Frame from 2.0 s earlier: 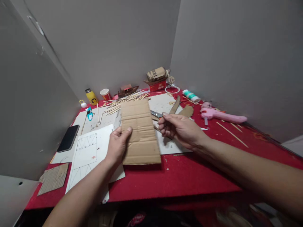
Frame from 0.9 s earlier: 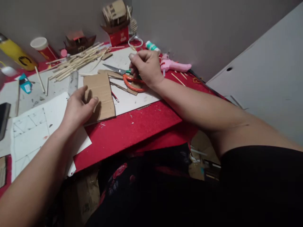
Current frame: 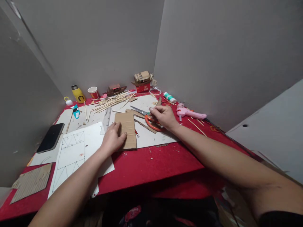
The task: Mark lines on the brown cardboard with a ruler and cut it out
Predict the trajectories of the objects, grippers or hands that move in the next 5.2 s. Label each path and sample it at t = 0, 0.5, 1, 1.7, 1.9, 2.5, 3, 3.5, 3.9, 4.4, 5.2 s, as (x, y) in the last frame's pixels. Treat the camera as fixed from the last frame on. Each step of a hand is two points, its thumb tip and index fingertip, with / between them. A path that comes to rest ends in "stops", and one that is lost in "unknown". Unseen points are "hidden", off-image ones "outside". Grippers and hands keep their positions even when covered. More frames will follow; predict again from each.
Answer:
rectangular brown cardboard piece: (126, 131) (126, 131) (124, 130) (124, 130) (124, 131) (126, 131) (130, 135) (128, 129) (118, 124) (121, 131) (129, 128)
scissors with orange and green handles: (148, 117) (147, 116) (147, 114) (147, 113) (146, 113) (146, 114) (144, 114) (147, 114) (154, 111) stops
red pencil: (137, 133) (137, 133) (137, 133) (137, 133) (137, 133) (137, 133) (137, 133) (137, 133) (137, 133) (145, 112) (164, 85)
right hand: (147, 108)/(149, 115) (145, 111)/(144, 110) (143, 110)/(141, 107) (142, 111)/(140, 108) (142, 112)/(141, 108) (142, 120)/(142, 109) (143, 121)/(140, 114) (143, 114)/(140, 111) (137, 129)/(138, 127) (145, 118)/(142, 117) (155, 104)/(155, 101)

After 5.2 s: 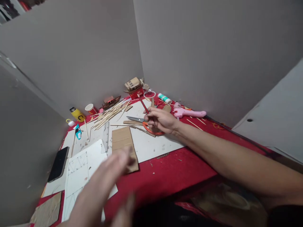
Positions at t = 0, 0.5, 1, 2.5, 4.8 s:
scissors with orange and green handles: (146, 123) (146, 123) (146, 123) (171, 83) hidden
red pencil: (144, 105) (143, 111) (151, 95) (173, 80) hidden
long curved cardboard strip: (152, 104) (152, 104) (152, 104) (138, 98) hidden
right hand: (146, 116)/(146, 113) (144, 115)/(142, 114) (152, 111)/(151, 111) (167, 93)/(172, 90) unknown

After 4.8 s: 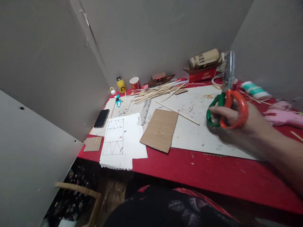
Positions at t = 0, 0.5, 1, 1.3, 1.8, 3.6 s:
rectangular brown cardboard piece: (160, 130) (160, 130) (162, 127) (164, 120) (164, 120) (139, 101)
scissors with orange and green handles: hidden hidden (226, 94) (231, 90) (232, 101) (225, 102)

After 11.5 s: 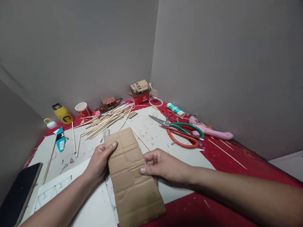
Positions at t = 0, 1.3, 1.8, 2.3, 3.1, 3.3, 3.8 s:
rectangular brown cardboard piece: (133, 175) (139, 177) stops
clear plastic ruler: (107, 136) (107, 136) (107, 136) (107, 136) (103, 148) (106, 148) (110, 149)
left hand: (118, 143)/(121, 149) (139, 176)/(136, 152) (140, 179)/(137, 154) (132, 163)/(131, 152) (107, 137)/(101, 128) (109, 135)/(103, 129) (111, 137)/(107, 142)

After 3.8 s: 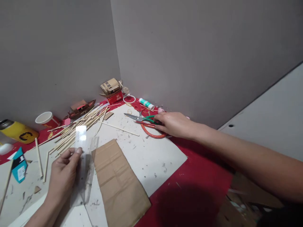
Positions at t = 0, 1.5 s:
red pencil: (151, 124) (160, 88)
clear plastic ruler: (80, 165) (136, 108)
left hand: (82, 149)/(80, 156) (90, 153)/(92, 164)
right hand: (156, 125)/(158, 127) (145, 100)/(146, 106)

